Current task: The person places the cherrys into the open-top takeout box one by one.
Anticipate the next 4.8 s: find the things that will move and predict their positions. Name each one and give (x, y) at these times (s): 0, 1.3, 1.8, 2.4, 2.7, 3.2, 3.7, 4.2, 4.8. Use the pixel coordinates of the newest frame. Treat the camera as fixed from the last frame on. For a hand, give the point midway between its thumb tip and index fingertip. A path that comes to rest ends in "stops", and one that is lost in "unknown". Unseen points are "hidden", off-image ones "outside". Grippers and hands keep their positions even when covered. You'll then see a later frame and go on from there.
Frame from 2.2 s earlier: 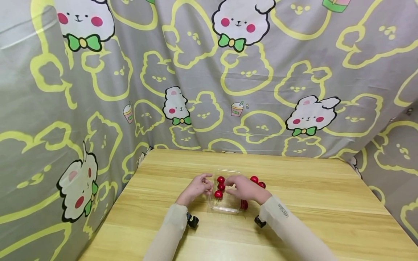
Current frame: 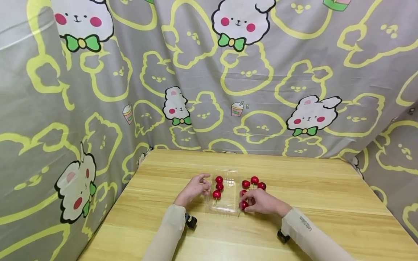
red cherry: (245, 206) (252, 192) (248, 188) (231, 189) (226, 190) (223, 195) (221, 198) (219, 200) (217, 200)
right hand: (244, 209) (251, 195) (245, 191) (230, 191) (225, 194) (223, 199) (220, 201) stops

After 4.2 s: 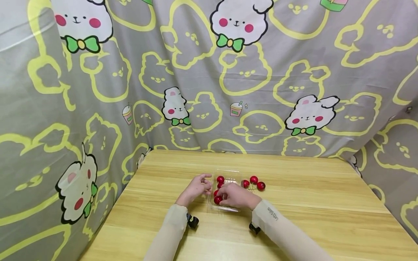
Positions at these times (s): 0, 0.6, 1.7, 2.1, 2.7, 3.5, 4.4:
right hand: (218, 203) (217, 202) (228, 192) (246, 179) (259, 181) (260, 189) (263, 184)

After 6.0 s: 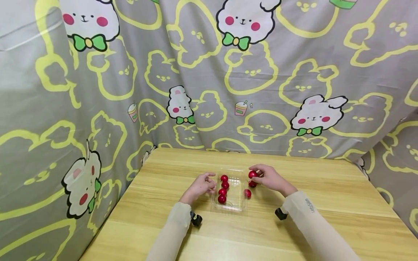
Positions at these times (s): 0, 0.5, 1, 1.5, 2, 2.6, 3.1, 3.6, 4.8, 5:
red cherry: (252, 174) (241, 176) (236, 178) (234, 179) stops
right hand: (251, 176) (241, 177) (236, 180) (234, 181) (234, 182) (234, 183) (234, 183) (234, 181) (260, 177) (263, 178)

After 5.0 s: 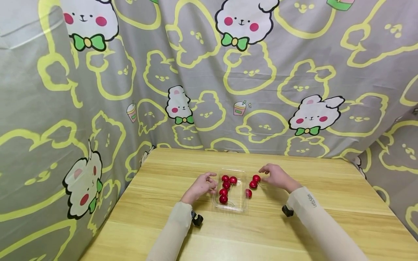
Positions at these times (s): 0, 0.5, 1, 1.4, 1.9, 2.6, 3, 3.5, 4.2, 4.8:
red cherry: (256, 178) (256, 178) (258, 179) (263, 176) (262, 173) (246, 175) (239, 179) (234, 184) stops
right hand: (262, 177) (259, 179) (258, 180) (262, 179) (261, 176) (246, 177) (237, 182) (233, 186) stops

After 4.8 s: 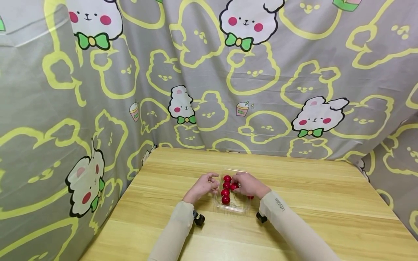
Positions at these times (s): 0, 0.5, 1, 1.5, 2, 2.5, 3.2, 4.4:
right hand: (234, 190) (234, 189) (235, 189) (237, 183) (251, 179) (254, 184) (255, 188) (255, 182)

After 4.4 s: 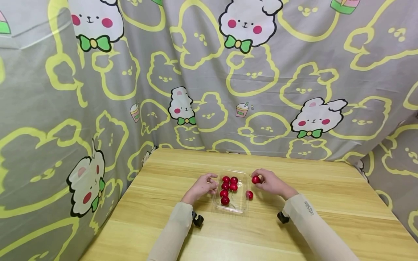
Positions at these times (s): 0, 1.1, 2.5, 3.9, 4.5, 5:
red cherry: (255, 180) (247, 179) (234, 191) (231, 195) stops
right hand: (254, 183) (246, 182) (232, 196) stops

